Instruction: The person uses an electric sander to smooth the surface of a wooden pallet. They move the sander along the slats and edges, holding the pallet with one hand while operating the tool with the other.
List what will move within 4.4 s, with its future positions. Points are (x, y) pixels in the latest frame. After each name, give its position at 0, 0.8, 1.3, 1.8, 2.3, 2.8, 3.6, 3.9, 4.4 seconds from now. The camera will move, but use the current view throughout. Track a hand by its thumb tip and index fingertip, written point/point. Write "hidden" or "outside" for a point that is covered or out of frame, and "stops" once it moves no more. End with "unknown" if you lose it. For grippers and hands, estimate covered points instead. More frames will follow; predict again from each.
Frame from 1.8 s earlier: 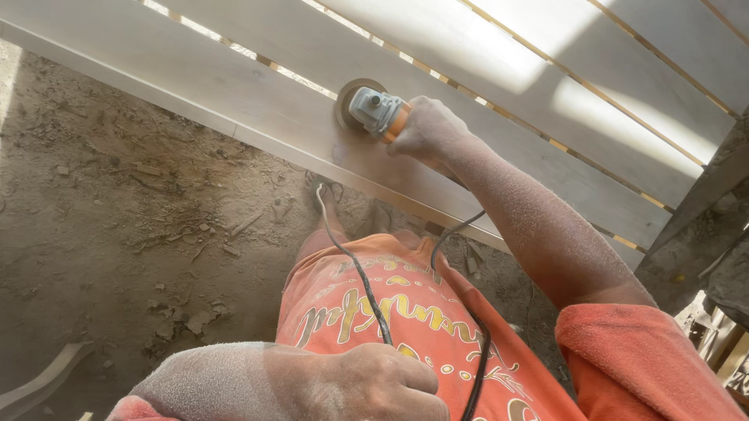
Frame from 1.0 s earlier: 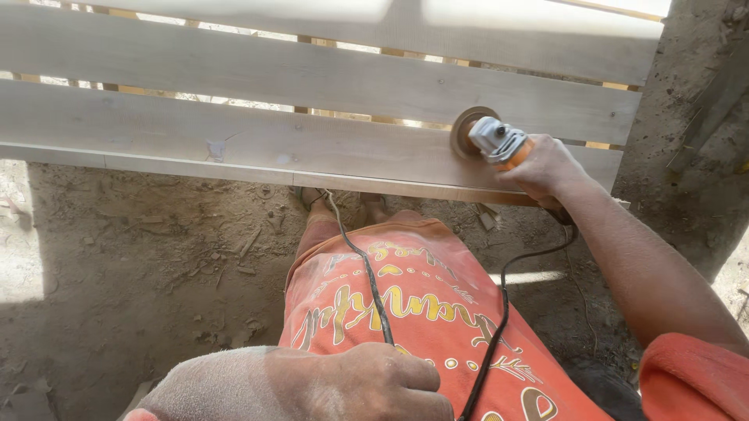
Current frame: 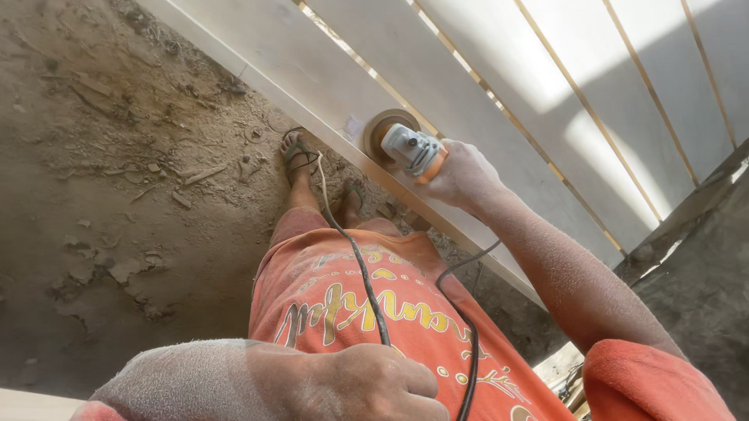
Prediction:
orange and grey electric sander: (411, 150) (375, 120) (504, 229) (419, 163) (326, 88) outside (413, 150) (365, 117) (394, 145)
black power cord: (373, 302) (384, 333) (447, 364) (366, 303) (227, 240) (222, 258) (347, 305) (324, 303) (323, 301)
left hand: outside/(386, 414) outside outside (395, 414)/(381, 412) (239, 379)/(212, 366) (236, 406)/(200, 398) outside outside outside
right hand: (417, 184)/(429, 166) (380, 166)/(391, 145) (493, 255)/(496, 234) (409, 201)/(428, 188) (306, 124)/(333, 113) (262, 51)/(290, 48) (402, 189)/(418, 179) (357, 160)/(378, 149) (383, 179)/(400, 171)

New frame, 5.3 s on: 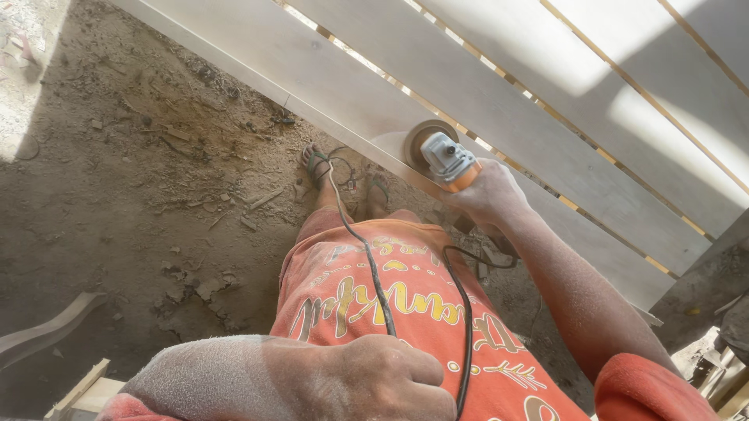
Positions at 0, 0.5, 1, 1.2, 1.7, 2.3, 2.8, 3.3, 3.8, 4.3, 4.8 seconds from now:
orange and grey electric sander: (447, 159) (451, 136) (345, 75) (363, 97) (495, 180) (438, 127) (306, 16) (318, 30) (489, 148) (427, 118) (373, 96)
black power cord: (382, 296) (387, 301) (406, 287) (400, 285) (399, 292) (400, 282) (356, 202) (330, 162) stops
left hand: outside/(389, 416) (390, 409)/(374, 400) (369, 415)/(346, 400) outside/(352, 408) outside (382, 418)/(370, 407) (242, 159)/(235, 134) (336, 102)/(352, 43) (482, 207)/(531, 169) (434, 188)/(466, 139) (374, 165)/(409, 116)
right hand: (441, 196)/(456, 186) (451, 174)/(463, 161) (362, 120)/(371, 102) (377, 136)/(384, 118) (491, 215)/(500, 203) (443, 166)/(453, 150) (314, 66)/(329, 49) (339, 71)/(348, 75) (492, 179)/(498, 177) (437, 154)/(444, 143) (387, 141)/(396, 131)

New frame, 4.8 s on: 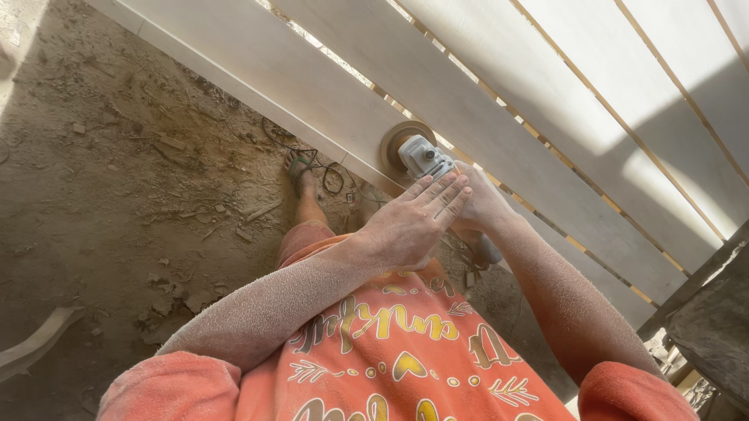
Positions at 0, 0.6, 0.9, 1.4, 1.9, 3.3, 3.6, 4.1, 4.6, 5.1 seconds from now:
orange and grey electric sander: (425, 160) (459, 191) (447, 181) (446, 182) (462, 192) (464, 200) (458, 181) (462, 176) (461, 176) (484, 205)
left hand: (427, 229)/(465, 188) (468, 264)/(498, 221) (463, 259)/(488, 211) (460, 264)/(486, 212) (470, 267)/(501, 226) (287, 56)/(266, 30) (287, 56)/(266, 22) (286, 56)/(266, 23) unknown
right hand: (432, 200)/(439, 189) (464, 221)/(468, 212) (453, 213)/(460, 206) (453, 215)/(464, 207) (469, 224)/(476, 215) (454, 228)/(465, 211) (454, 216)/(465, 203) (453, 221)/(461, 200) (452, 219)/(464, 201) (480, 235)/(489, 223)

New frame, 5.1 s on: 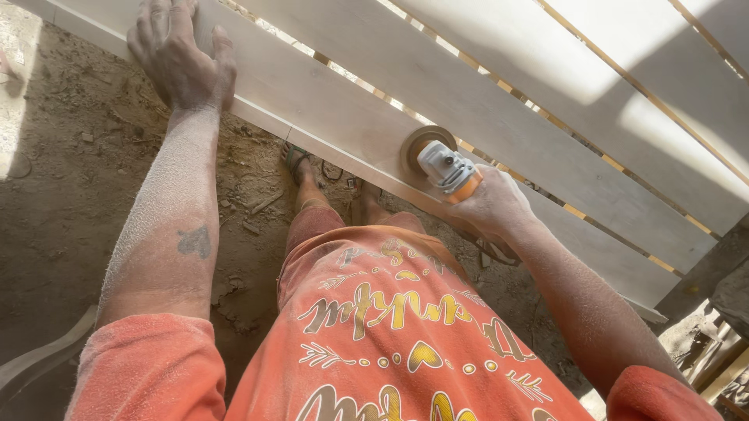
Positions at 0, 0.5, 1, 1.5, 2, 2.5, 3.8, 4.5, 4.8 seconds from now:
orange and grey electric sander: (446, 168) (421, 151) (456, 174) (570, 211) (406, 122) outside (440, 149) (204, 43) outside
left hand: (211, 31)/outside (207, 34)/(191, 4) (206, 31)/(193, 5) (205, 30)/(194, 4) (262, 82)/(240, 14) (168, 88)/outside (399, 220)/(460, 182) (206, 162)/(219, 69) (79, 65)/outside
right hand: (442, 202)/(454, 189) (427, 184)/(438, 168) (457, 211)/(473, 200) (546, 240)/(558, 227) (394, 161)/(407, 142) (189, 26)/(208, 31) (436, 187)/(438, 177) (229, 89)/(240, 82) outside

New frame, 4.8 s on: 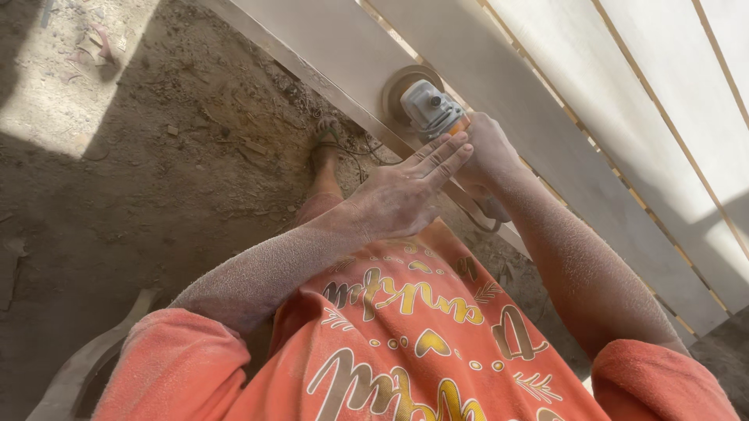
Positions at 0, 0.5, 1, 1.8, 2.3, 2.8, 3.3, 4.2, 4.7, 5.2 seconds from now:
orange and grey electric sander: (429, 110) (417, 110) (558, 236) (499, 184) (356, 44) outside (511, 176) (448, 97) outside outside
left hand: (431, 206)/(465, 144) (426, 211)/(450, 141) (536, 310)/(586, 274) (483, 260)/(529, 221) (371, 146)/(387, 74) (343, 75)/outside (491, 255)/(548, 209) (418, 180)/(476, 137) outside outside
right hand: (443, 147)/(446, 147) (426, 143)/(435, 142) (554, 262)/(556, 248) (499, 216)/(505, 204) (376, 88)/(385, 86) (342, 6)/(356, 14) (516, 199)/(515, 193) (459, 143)/(460, 138) outside outside

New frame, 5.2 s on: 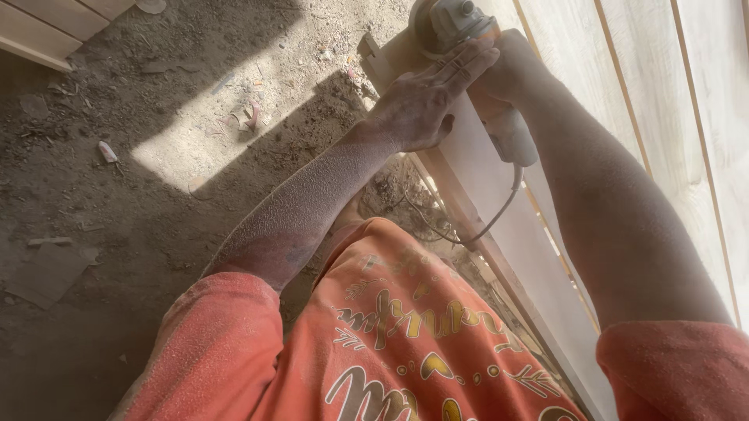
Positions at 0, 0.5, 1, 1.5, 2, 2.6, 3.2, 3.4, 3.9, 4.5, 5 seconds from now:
orange and grey electric sander: (461, 28) (509, 149) (590, 304) (576, 315) (516, 197) (436, 61) (542, 253) (575, 313) (590, 334) (523, 203) (443, 84)
left hand: (448, 111)/(488, 53) (488, 222)/(540, 185) (552, 354)/(614, 345) (551, 366)/(607, 356) (499, 266)/(545, 231) (438, 154)/(466, 85) (523, 322)/(571, 291) (550, 374)/(601, 353) (546, 377)/(596, 369) (487, 277)/(529, 239) (429, 177)/(454, 113)
right hand: (466, 73)/(483, 71) (516, 189)/(518, 179) (580, 329)/(580, 318) (564, 334)/(566, 328) (517, 223)/(518, 218) (439, 101)/(449, 106) (539, 276)/(539, 273) (569, 335)/(568, 325) (573, 358)/(577, 346) (513, 235)/(518, 226) (438, 117)/(451, 115)

